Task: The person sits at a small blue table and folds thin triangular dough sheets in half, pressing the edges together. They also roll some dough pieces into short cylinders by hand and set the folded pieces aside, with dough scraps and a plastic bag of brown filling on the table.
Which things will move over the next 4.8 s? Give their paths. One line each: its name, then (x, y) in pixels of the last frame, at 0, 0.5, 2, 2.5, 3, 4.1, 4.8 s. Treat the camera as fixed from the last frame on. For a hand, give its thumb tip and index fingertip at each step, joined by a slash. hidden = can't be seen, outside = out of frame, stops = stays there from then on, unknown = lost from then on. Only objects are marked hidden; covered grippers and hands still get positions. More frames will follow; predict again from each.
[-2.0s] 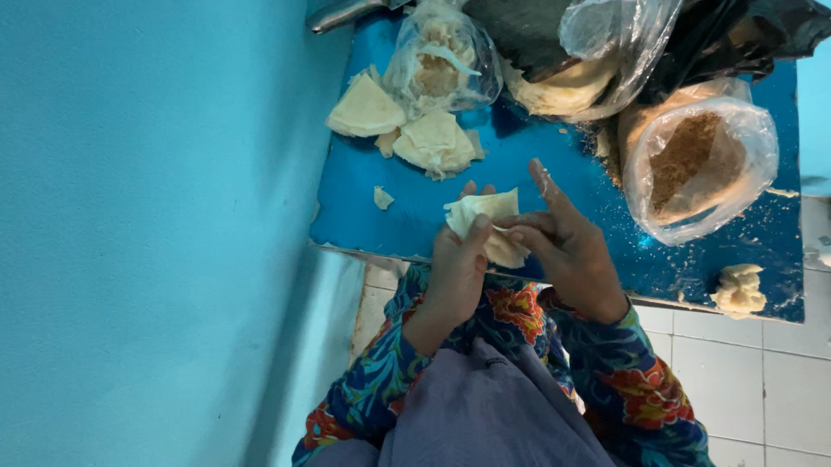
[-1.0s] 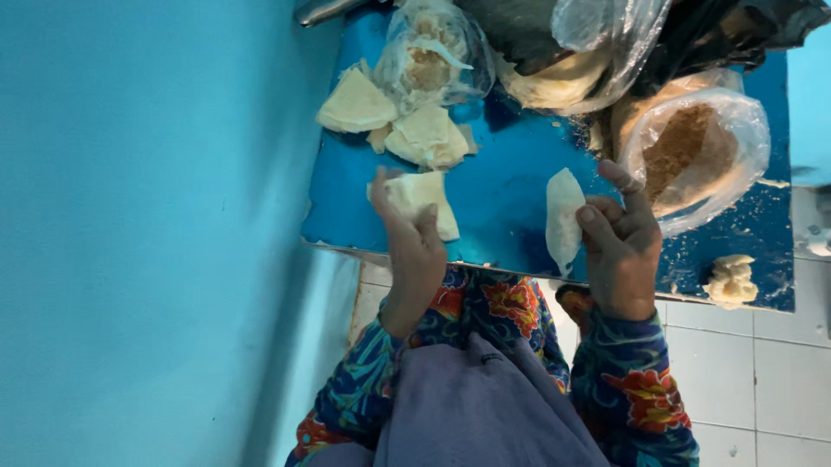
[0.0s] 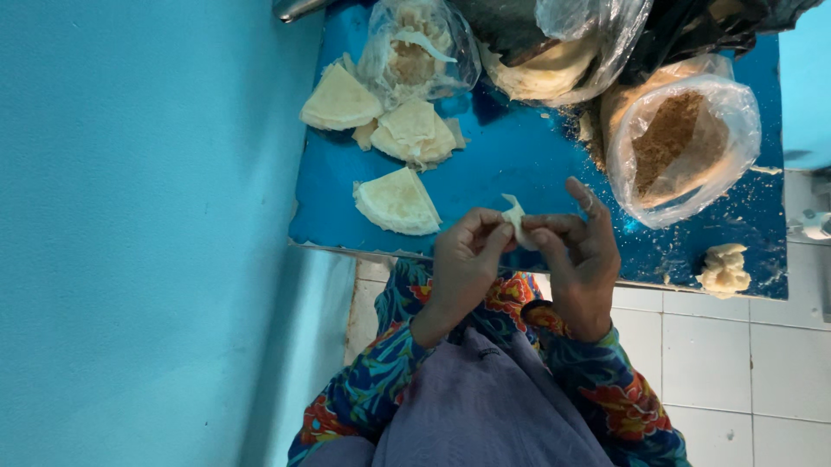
thin triangular dough wrapper: (515, 223) (523, 223) (534, 234) stops
left hand: (509, 226)/(512, 224) (525, 243)/(522, 235) (494, 215)/(492, 217) (435, 184)/(437, 176) (505, 255)/(515, 236) (500, 273)/(509, 253) (498, 271)/(511, 251)
right hand: (534, 236)/(573, 182) (540, 233)/(577, 190) (568, 234)/(581, 199) (644, 226)/(688, 202) (577, 250)/(593, 202) (777, 335)/(738, 286) (652, 269)/(631, 255)

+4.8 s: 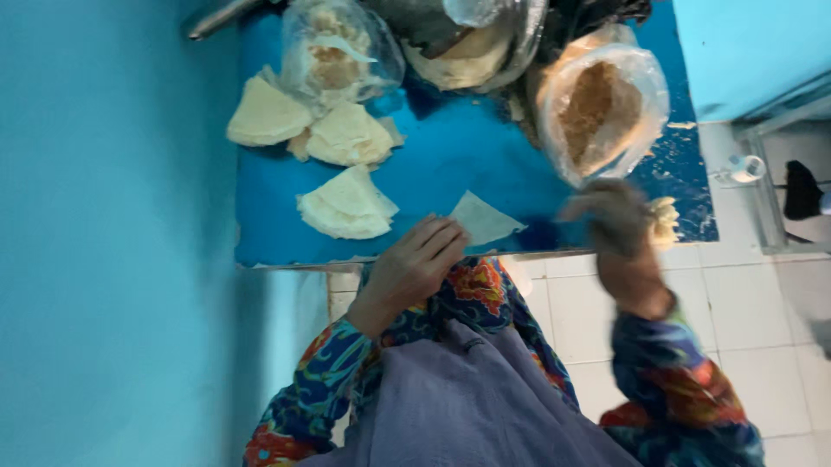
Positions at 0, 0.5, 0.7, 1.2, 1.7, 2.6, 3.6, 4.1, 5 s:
thin triangular dough wrapper: (483, 221) (483, 221) (483, 221) (483, 221) (483, 221) (483, 221) (477, 221) (480, 220) (470, 205)
left hand: (456, 257)/(465, 235) (458, 256)/(464, 235) (456, 254)/(465, 234) (456, 255)/(464, 235) (454, 249)/(458, 235) (451, 233)/(436, 227) (454, 230)/(445, 230) (456, 241)/(466, 223) (462, 229)/(466, 215)
right hand: (595, 230)/(574, 220) (496, 219)/(469, 193) (516, 201)/(496, 175) (594, 191)/(563, 181) (562, 115)/(585, 78) (583, 104)/(598, 70) (515, 225)/(514, 194) (511, 222)/(503, 185) (483, 219)/(467, 165)

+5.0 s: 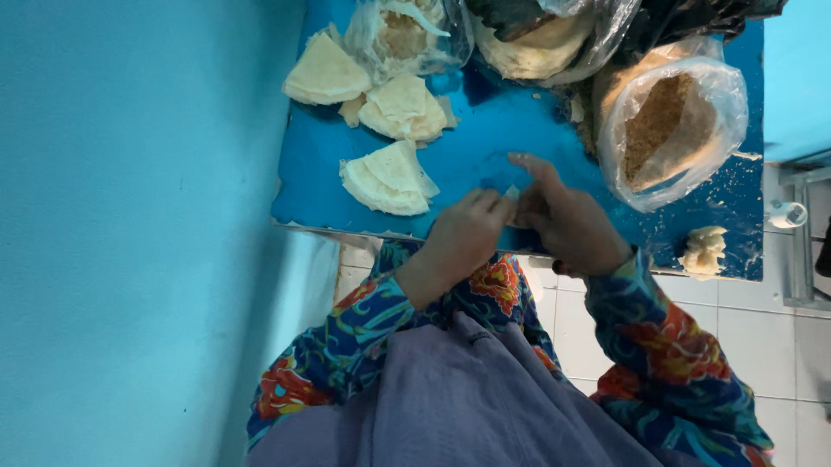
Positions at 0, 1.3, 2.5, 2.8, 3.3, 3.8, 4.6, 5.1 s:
thin triangular dough wrapper: (512, 202) (516, 202) (590, 213) stops
thin triangular dough wrapper: hidden hidden hidden (423, 163) (510, 208) (510, 220) stops
left hand: (498, 225)/(505, 211) (500, 231)/(503, 216) (392, 156)/(393, 154) (421, 140)/(423, 133) (492, 225)/(495, 197) (489, 259)/(492, 236) stops
right hand: (523, 218)/(518, 160) (531, 214)/(535, 176) (511, 220)/(515, 185) (410, 197)/(467, 94) (656, 246)/(653, 205) (687, 312)/(666, 274) (549, 217)/(528, 177) (666, 150)/(667, 118)

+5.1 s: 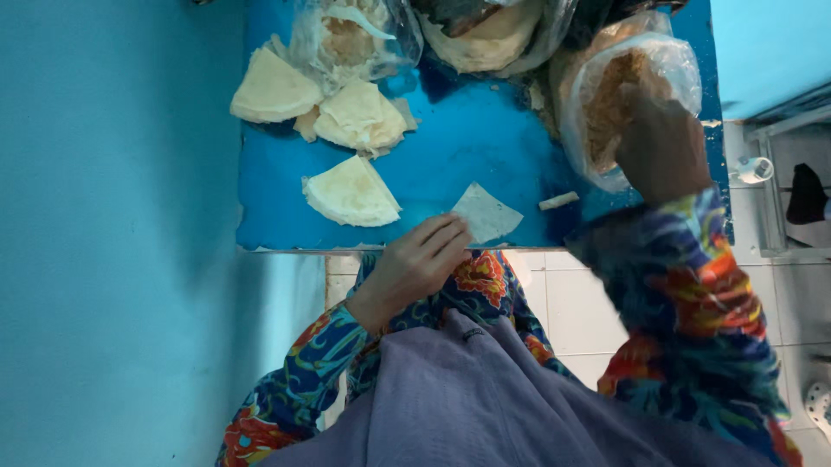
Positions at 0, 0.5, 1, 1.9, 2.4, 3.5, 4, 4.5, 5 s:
thin triangular dough wrapper: (484, 215) (484, 215) (484, 215) (481, 215) (482, 203) (482, 202) (483, 199) (478, 189) (531, 196)
left hand: (467, 256)/(467, 234) (459, 224)/(450, 216) (457, 224)/(447, 209) (456, 224)/(455, 213) (468, 240)/(477, 222) (470, 210)/(470, 201) (466, 217)/(470, 202) (484, 209)/(468, 158) (349, 197)/(337, 165)
right hand: (630, 127)/(627, 94) (590, 137)/(613, 91) (594, 113)/(625, 89) (516, 214)/(515, 189) (503, 229)/(500, 191) (498, 212)/(481, 165) (498, 209)/(489, 166) (506, 236)/(488, 167) (547, 206)/(544, 164)

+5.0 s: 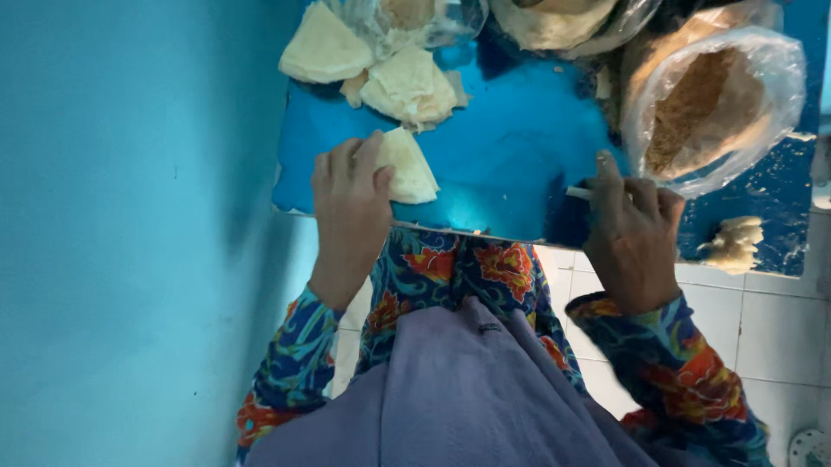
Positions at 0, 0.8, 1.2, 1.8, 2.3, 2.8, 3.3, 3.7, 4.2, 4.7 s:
thin triangular dough wrapper: (580, 193) (598, 177) stops
thin triangular dough wrapper: hidden (403, 161) (457, 128) (504, 175) (504, 179) (509, 189) (583, 177) (499, 193) (501, 208) (501, 208)
left hand: (387, 172)/(379, 136) (377, 161)/(360, 132) (390, 163)/(368, 132) (492, 183)/(502, 177) (510, 193)/(505, 185) (493, 186)/(496, 183) (406, 165)/(409, 162) (401, 164)/(390, 145) (483, 239)/(490, 218) (481, 239)/(492, 218)
right hand: (597, 206)/(601, 160) (405, 172)/(410, 111) (480, 126)/(487, 92) (518, 197)/(559, 150) (528, 191)/(556, 154) (537, 197)/(554, 154) (591, 175)/(607, 144) (503, 220)/(532, 152) (775, 329)/(748, 284) (788, 321)/(771, 272)

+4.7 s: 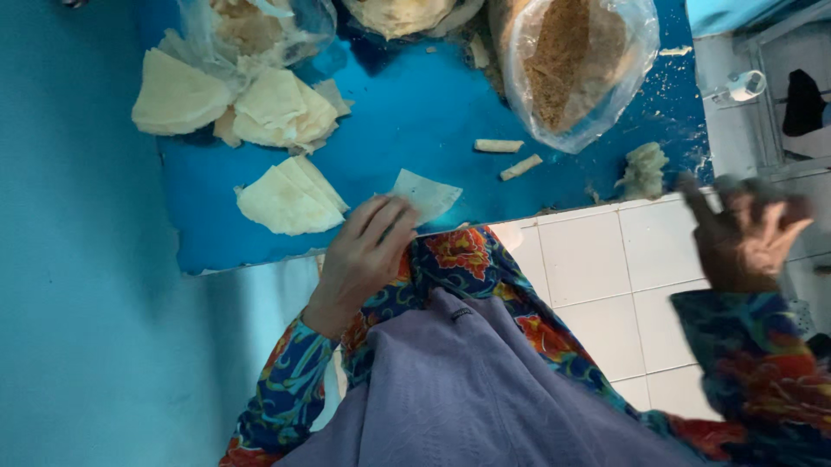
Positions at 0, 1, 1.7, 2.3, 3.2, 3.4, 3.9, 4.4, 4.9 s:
left hand: (412, 233)/(413, 210) (413, 236)/(413, 213) (413, 234)/(409, 219) (397, 222)/(379, 206) (398, 219)/(385, 217) (396, 218)/(389, 217) (394, 239)/(406, 208) (408, 221)/(414, 202) (409, 219)/(409, 204)
right hand: (717, 223)/(689, 182) (447, 184)/(420, 165) (581, 61)/(576, 30) (538, 63)/(558, 33) (448, 217)/(423, 195) (459, 201)/(452, 167) (452, 201)/(436, 159) (432, 214)/(410, 169) (436, 211)/(415, 176)

